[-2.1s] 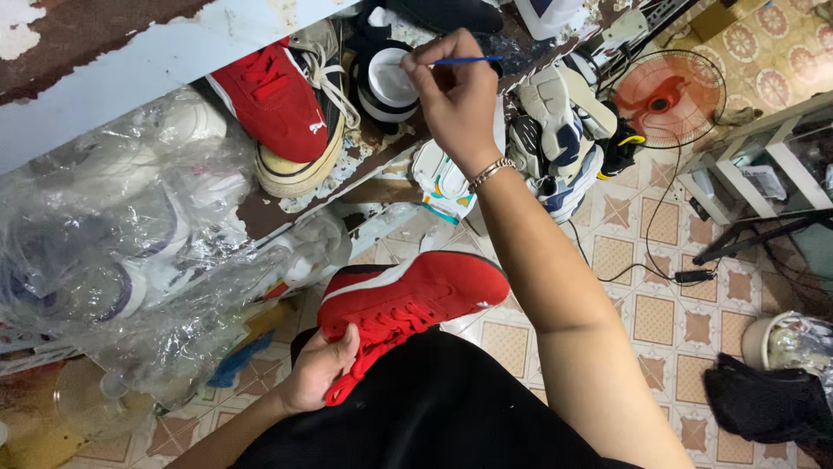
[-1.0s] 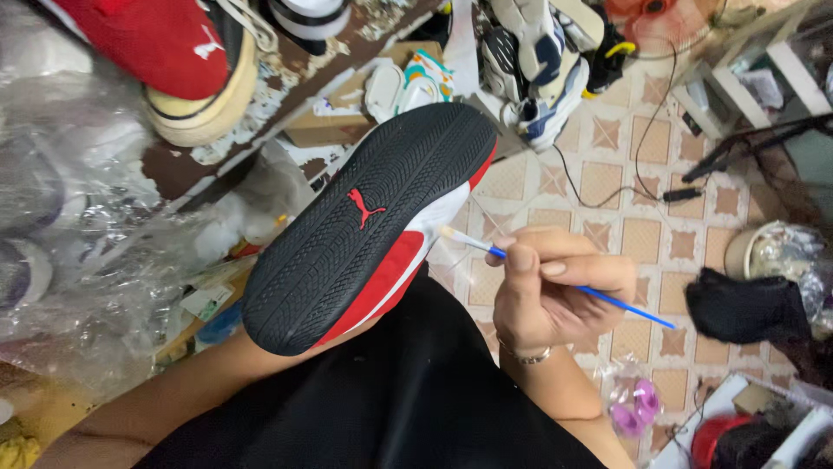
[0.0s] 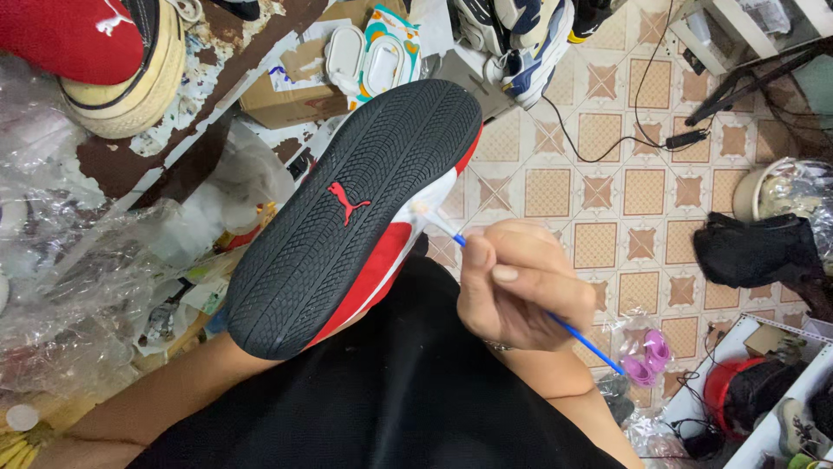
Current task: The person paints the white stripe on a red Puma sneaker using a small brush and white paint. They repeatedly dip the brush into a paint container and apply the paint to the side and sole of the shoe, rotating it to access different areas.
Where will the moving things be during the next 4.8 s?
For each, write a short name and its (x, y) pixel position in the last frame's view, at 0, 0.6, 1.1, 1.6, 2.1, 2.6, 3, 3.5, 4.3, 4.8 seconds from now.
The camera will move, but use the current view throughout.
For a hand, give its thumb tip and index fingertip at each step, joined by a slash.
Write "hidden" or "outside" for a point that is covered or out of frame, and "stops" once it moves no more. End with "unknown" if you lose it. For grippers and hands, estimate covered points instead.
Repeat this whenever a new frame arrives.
red Puma sneaker with white stripe: (355, 219) (353, 220) (349, 220) (347, 222) (345, 222) (344, 222) (343, 222) (342, 223) (313, 203) (332, 216)
small blue paintbrush: (519, 289) (548, 263) (537, 279) (548, 262) (548, 258) (548, 264) (546, 261) (549, 275) (560, 154) outside
left hand: (384, 265)/(382, 228) (380, 268)/(381, 230) (378, 271)/(381, 232) (377, 272)/(383, 233) (375, 276)/(381, 236) (369, 277)/(379, 237) (372, 277)/(383, 235) (366, 278)/(380, 236) (354, 247)/(356, 232) (282, 242)/(326, 215)
right hand: (479, 241)/(522, 263) (502, 215)/(545, 239) (495, 222)/(543, 248) (508, 214)/(554, 240) (507, 208)/(553, 235) (509, 214)/(555, 242) (506, 212)/(550, 239) (509, 219)/(556, 247) (508, 119)/(555, 138) outside

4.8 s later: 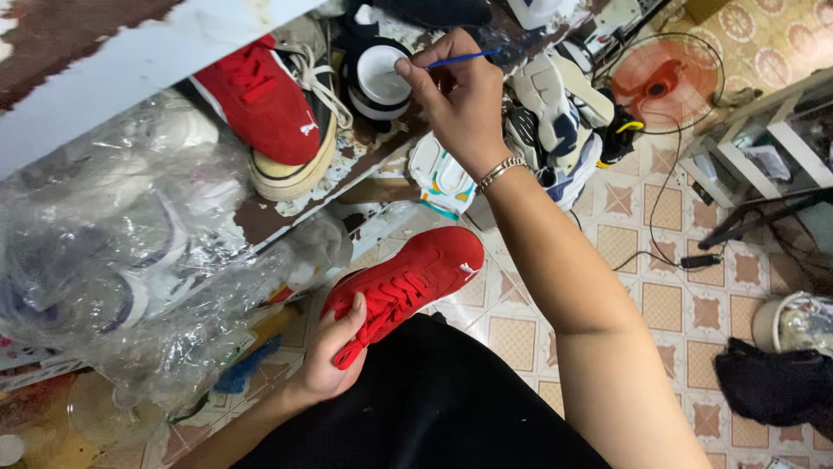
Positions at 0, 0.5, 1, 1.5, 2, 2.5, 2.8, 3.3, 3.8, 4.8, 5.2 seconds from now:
red Puma sneaker with white stripe: (401, 280) (395, 282) (396, 282) (396, 285) (389, 289) (383, 289) (412, 289) (422, 291) (410, 295) (428, 296) (428, 294)
small blue paintbrush: (449, 61) (445, 54) (445, 62) (446, 64) (460, 62) (574, 279) (572, 350) (597, 371) (592, 368) (590, 362) (592, 369)
left hand: (358, 297)/(394, 279) (353, 311)/(381, 291) (372, 314)/(390, 326) (370, 320)/(397, 318) (385, 326)/(395, 340) (432, 335)/(427, 308) (444, 340)/(454, 325) (448, 346)/(452, 314) (411, 313)/(438, 301) (462, 331)/(484, 302) (462, 334)/(478, 307)
right hand: (402, 63)/(425, 68) (409, 53)/(428, 58) (404, 64)/(422, 68) (405, 66)/(423, 70) (438, 53)/(451, 62) (552, 255)/(578, 269) (535, 320)/(575, 337) (558, 334)/(599, 355) (553, 332)/(595, 353) (553, 326)/(594, 346) (553, 332)/(596, 353)

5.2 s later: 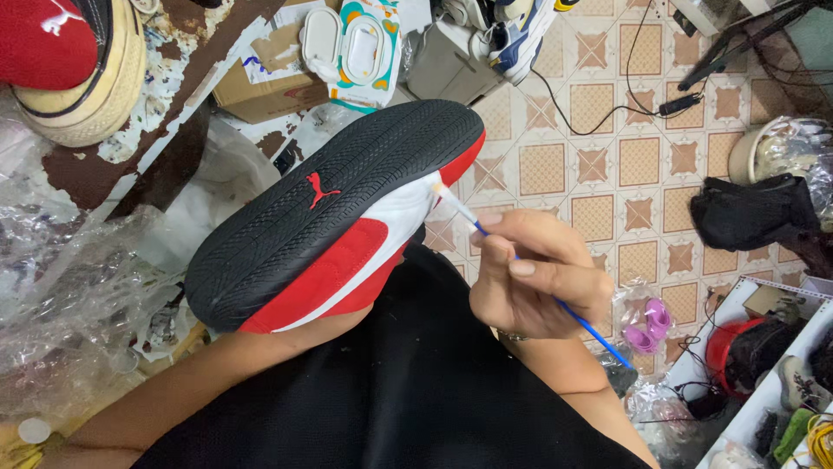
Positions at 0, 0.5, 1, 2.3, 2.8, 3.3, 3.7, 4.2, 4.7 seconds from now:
red Puma sneaker with white stripe: (336, 218) (329, 213) (332, 217) (323, 216) (325, 206) (307, 217) (294, 231) (281, 223) (319, 215)
small blue paintbrush: (534, 278) (515, 285) (504, 274) (515, 256) outside outside outside (484, 205) (498, 252)
left hand: (389, 257)/(401, 222) (388, 252)/(398, 216) (391, 251)/(405, 221) (378, 263)/(379, 244) (296, 244)/(322, 230) (273, 264)/(298, 247) (312, 281)/(324, 271) (344, 259)/(338, 232) (338, 248)/(331, 215)
right hand: (485, 239)/(536, 259) (463, 245)/(511, 265) (459, 239)/(502, 260) (469, 213)/(515, 237) outside outside outside (444, 186)/(486, 192) (455, 226)/(494, 237)

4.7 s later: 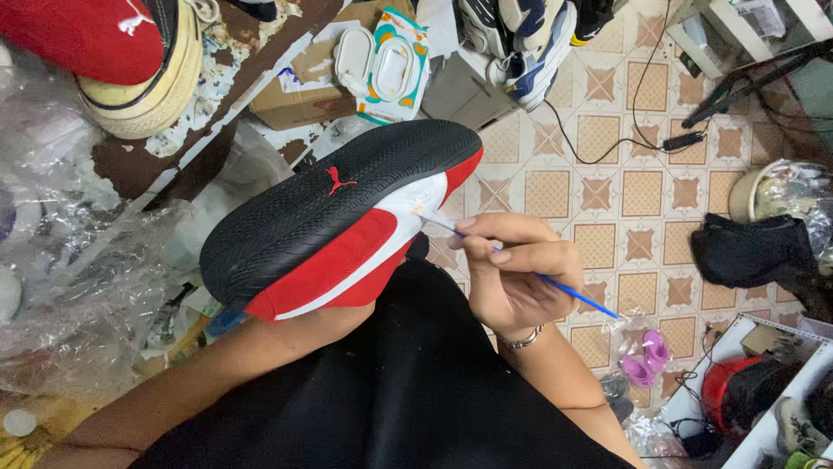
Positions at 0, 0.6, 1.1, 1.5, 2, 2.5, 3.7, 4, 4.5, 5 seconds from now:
small blue paintbrush: (517, 263) (510, 288) (510, 280) (515, 287) (501, 286) (498, 286) (516, 273) (507, 273) (529, 265) (529, 255)
left hand: (357, 254)/(353, 222) (380, 271)/(390, 245) (365, 262)/(363, 236) (370, 271)/(373, 243) (372, 272)/(380, 250) (394, 255)/(405, 229) (375, 266)/(383, 240) (372, 267)/(379, 248) (379, 271)/(392, 247) (378, 272)/(387, 251)
right hand: (478, 237)/(514, 249) (464, 258)/(505, 273) (467, 249)/(505, 265) (470, 248)/(515, 269) (457, 250)/(498, 268) (451, 256)/(490, 273) (475, 242)/(509, 260) (465, 242)/(503, 258) (487, 232)/(523, 252) (492, 224)/(525, 241)

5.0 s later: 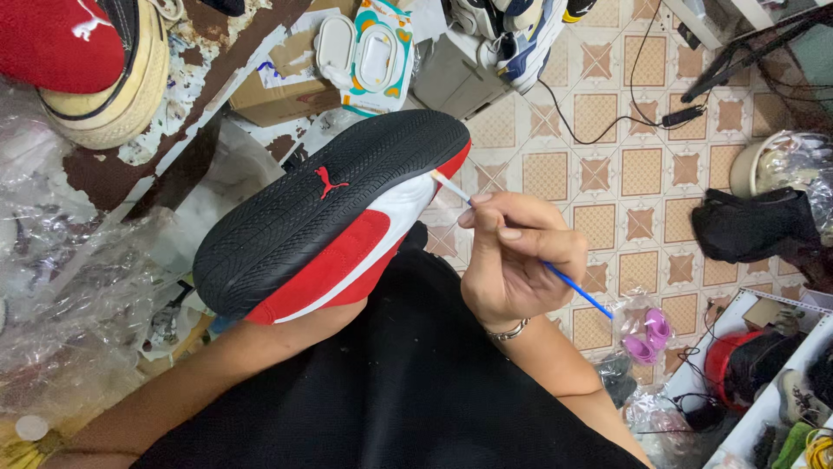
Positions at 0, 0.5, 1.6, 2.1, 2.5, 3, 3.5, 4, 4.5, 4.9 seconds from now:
red Puma sneaker with white stripe: (332, 219) (331, 217) (359, 213) (349, 220) (352, 223) (347, 212) (354, 199) (374, 205) (364, 206) (360, 207)
small blue paintbrush: (522, 245) (510, 258) (491, 2) outside outside outside (566, 233) (560, 268) (564, 272) (550, 283)
left hand: (369, 266)/(377, 244) (374, 260)/(385, 234) (351, 230)/(372, 226) (312, 220)/(347, 222) (322, 225)/(339, 219) (345, 223)/(345, 204) (401, 245)/(385, 218) (425, 244)/(430, 210) (415, 243)/(403, 214) (411, 247)/(404, 216)
right hand: (482, 213)/(517, 231) (467, 229)/(503, 246) outside outside outside outside (546, 212)/(572, 224) (521, 245)/(559, 253) (524, 251)/(564, 262) (511, 258)/(553, 268)

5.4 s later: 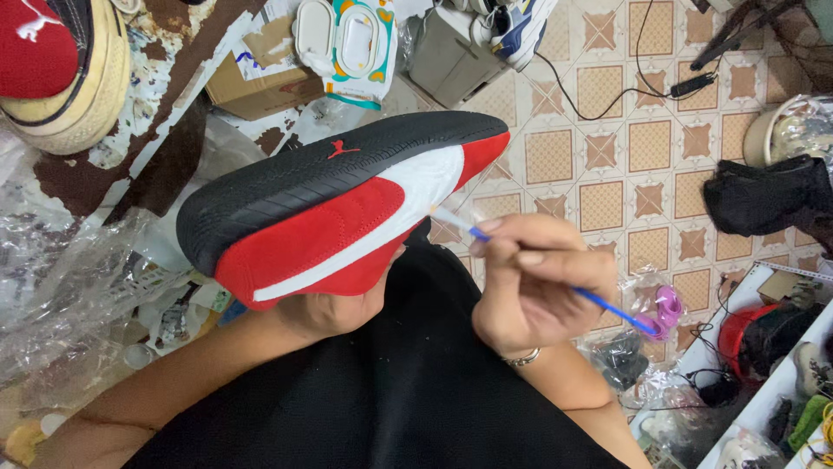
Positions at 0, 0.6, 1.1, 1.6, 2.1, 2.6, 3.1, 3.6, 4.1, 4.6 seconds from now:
small blue paintbrush: (543, 271) (528, 286) (538, 272) (530, 279) (546, 269) (546, 253) (545, 250) (555, 250) (555, 236) (552, 219)
left hand: (396, 247)/(386, 216) (379, 246)/(386, 220) (372, 249)/(379, 223) (375, 246)/(376, 221) (379, 245)/(375, 221) (389, 250)/(383, 222) (390, 250)/(379, 223) (387, 254)/(381, 227) (379, 252)/(380, 229) (380, 245)/(375, 224)
right hand: (495, 242)/(539, 255) (482, 256)/(531, 266) (489, 245)/(535, 259) (482, 249)/(524, 262) (497, 239)/(540, 253) (500, 221)/(541, 240) (504, 217)/(541, 231) (505, 219)/(542, 234) (506, 209)/(543, 223) (503, 198)/(536, 205)

